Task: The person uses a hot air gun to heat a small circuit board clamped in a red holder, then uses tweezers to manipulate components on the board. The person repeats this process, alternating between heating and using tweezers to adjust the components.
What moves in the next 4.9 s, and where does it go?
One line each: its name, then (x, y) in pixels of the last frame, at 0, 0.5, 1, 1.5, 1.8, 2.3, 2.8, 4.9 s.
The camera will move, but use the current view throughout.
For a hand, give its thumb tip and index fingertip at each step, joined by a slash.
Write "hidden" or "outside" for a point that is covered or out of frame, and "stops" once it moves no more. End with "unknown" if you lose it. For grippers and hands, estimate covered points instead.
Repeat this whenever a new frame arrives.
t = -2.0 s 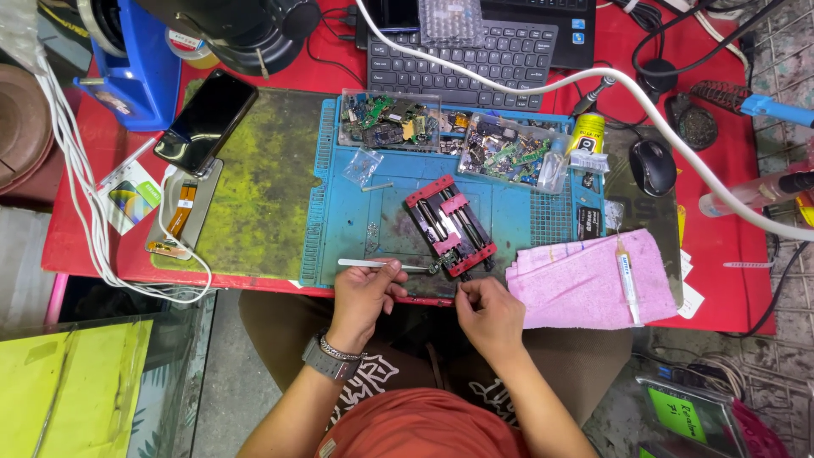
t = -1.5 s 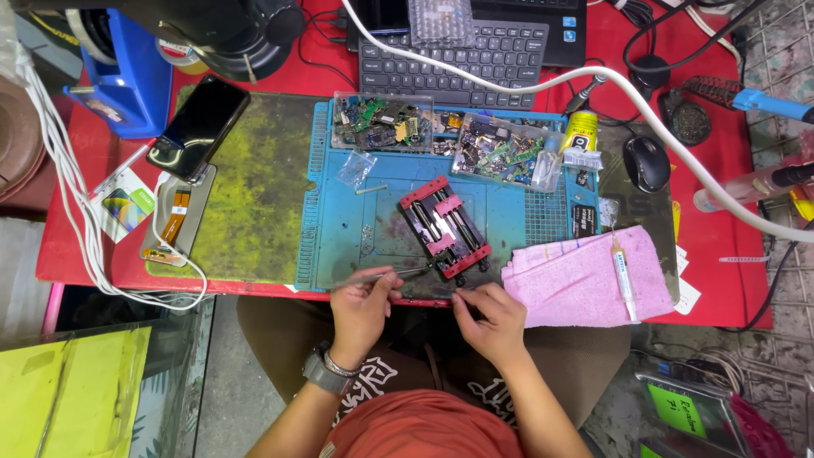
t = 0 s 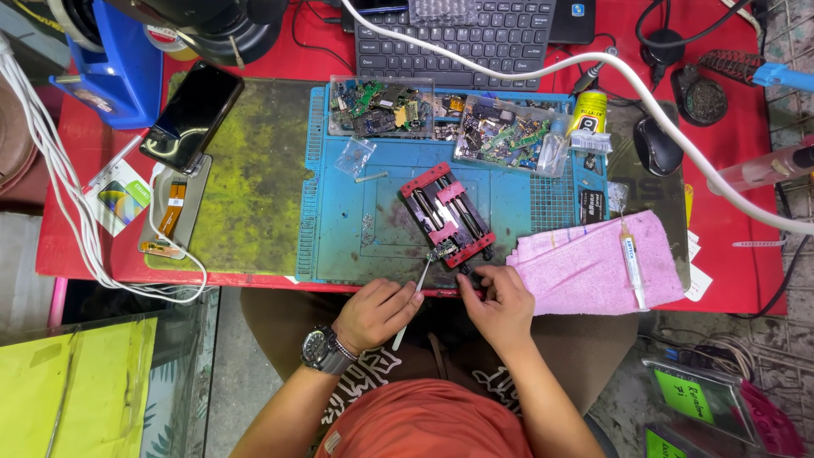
metal tweezers: (412, 300) (412, 300) (413, 300) (414, 300) (414, 300) (415, 300) (415, 300) (353, 253)
left hand: (415, 306)/(422, 297) (417, 305)/(422, 297) (416, 306)/(423, 298) (417, 307)/(424, 297) (417, 308)/(424, 298) (417, 309)/(424, 298) (417, 309)/(424, 298) (370, 248)/(371, 238)

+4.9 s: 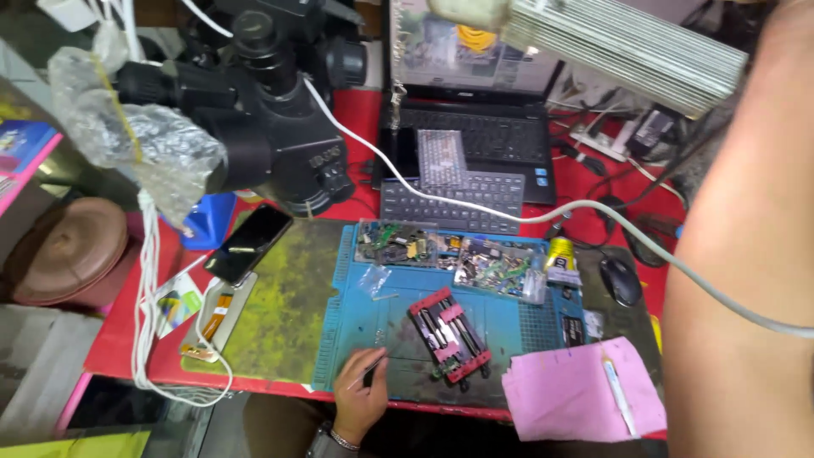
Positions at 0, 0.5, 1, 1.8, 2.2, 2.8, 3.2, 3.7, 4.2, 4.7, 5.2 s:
metal tweezers: (369, 365) (376, 362) (376, 370) (391, 389) stops
black hot air gun: hidden hidden (653, 363) (539, 450) (537, 448) (534, 444) stops
left hand: (383, 362)/(385, 353) (389, 356)/(392, 347) (386, 371)/(392, 367) (406, 387)/(408, 383) stops

